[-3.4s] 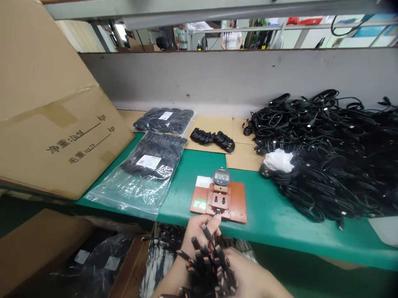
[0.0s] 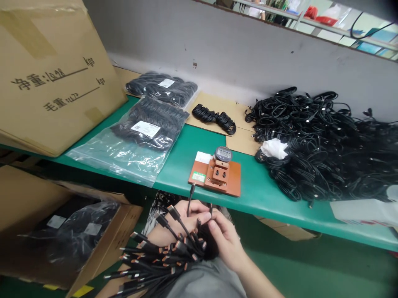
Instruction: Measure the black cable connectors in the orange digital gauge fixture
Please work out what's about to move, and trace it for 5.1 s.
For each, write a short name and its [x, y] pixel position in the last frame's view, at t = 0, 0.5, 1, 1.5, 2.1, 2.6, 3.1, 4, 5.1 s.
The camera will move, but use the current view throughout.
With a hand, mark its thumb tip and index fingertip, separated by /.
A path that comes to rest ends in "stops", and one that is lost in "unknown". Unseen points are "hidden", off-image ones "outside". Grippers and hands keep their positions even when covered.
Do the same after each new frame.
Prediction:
bundle of black cables: [174, 252] [170, 260] [186, 253] [190, 242] [189, 241] [188, 246] [192, 250] [187, 244] outside
left hand: [214, 216]/[212, 219] [210, 217]/[203, 219] [223, 204]/[219, 214] [218, 193]/[212, 205] [206, 189]/[206, 197] [178, 200]/[178, 204] [168, 210]/[165, 213] [137, 278]/[139, 270] unknown
right hand: [209, 220]/[200, 222] [194, 266]/[195, 239] [222, 266]/[214, 240] [217, 240]/[211, 225] [217, 242]/[211, 225] [222, 244]/[212, 225] [227, 249]/[219, 232] [222, 254]/[214, 233] [291, 258]/[257, 248]

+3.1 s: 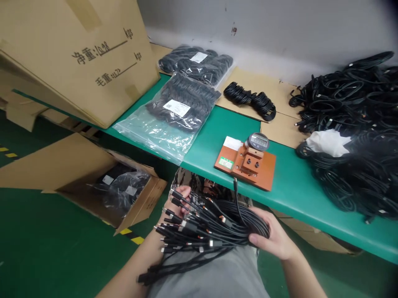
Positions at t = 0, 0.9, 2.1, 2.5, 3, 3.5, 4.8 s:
bundle of black cables: [211, 228] [208, 221] outside outside [324, 260] [299, 251] [293, 234]
left hand: [192, 188]/[188, 189] [164, 235]/[166, 230] unknown
right hand: [248, 237]/[240, 219] [242, 240]/[235, 218] [336, 272]/[287, 247] [335, 250]/[303, 238] [306, 213]/[289, 210] [274, 212]/[280, 221] [281, 189]/[282, 200]

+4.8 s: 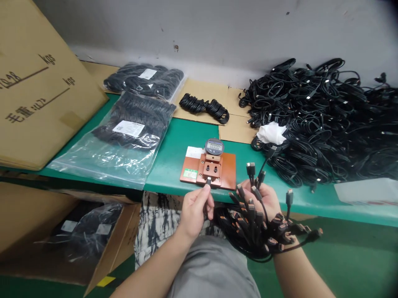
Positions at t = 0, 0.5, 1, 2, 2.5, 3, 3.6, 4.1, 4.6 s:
left hand: [209, 185]/[213, 208] [210, 183]/[214, 205] [210, 182]/[214, 203] [210, 182]/[213, 203] [214, 195]/[211, 214] [234, 193]/[234, 198] [208, 190]/[212, 204] [208, 186]/[213, 199] [210, 182]/[215, 196]
right hand: [240, 189]/[245, 198] [240, 187]/[244, 197] [238, 186]/[242, 195] [238, 186]/[240, 193] [244, 189]/[242, 196] [238, 202]/[239, 214] [243, 194]/[244, 203] [243, 193]/[241, 199] [242, 192]/[242, 199]

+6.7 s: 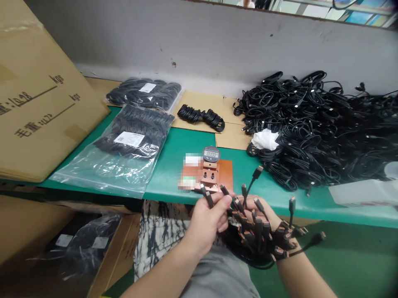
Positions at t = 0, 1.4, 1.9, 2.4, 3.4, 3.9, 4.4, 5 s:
bundle of black cables: [256, 236] [255, 234] [255, 233] [255, 233] [255, 233] [256, 236] [232, 280] outside
left hand: [231, 196]/[231, 201] [209, 189]/[213, 204] [209, 187]/[213, 201] [209, 186]/[212, 201] [209, 187]/[212, 201] [208, 186]/[212, 200] [200, 204]/[203, 212] [210, 220]/[216, 221]
right hand: [239, 202]/[237, 216] [240, 194]/[245, 210] [243, 193]/[245, 208] [241, 191]/[244, 209] [243, 191]/[242, 205] [238, 195]/[236, 203] unknown

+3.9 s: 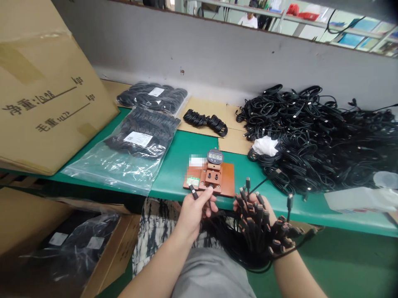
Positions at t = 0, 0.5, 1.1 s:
bundle of black cables: [256, 234] [235, 271] outside
left hand: [213, 186]/[215, 200] [206, 201]/[208, 209] [216, 216]/[220, 218]

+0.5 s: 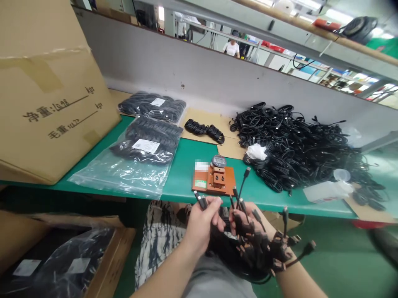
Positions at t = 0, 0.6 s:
bundle of black cables: [252, 248] [255, 271]
left hand: [221, 196]/[221, 204] [230, 208]/[232, 211]

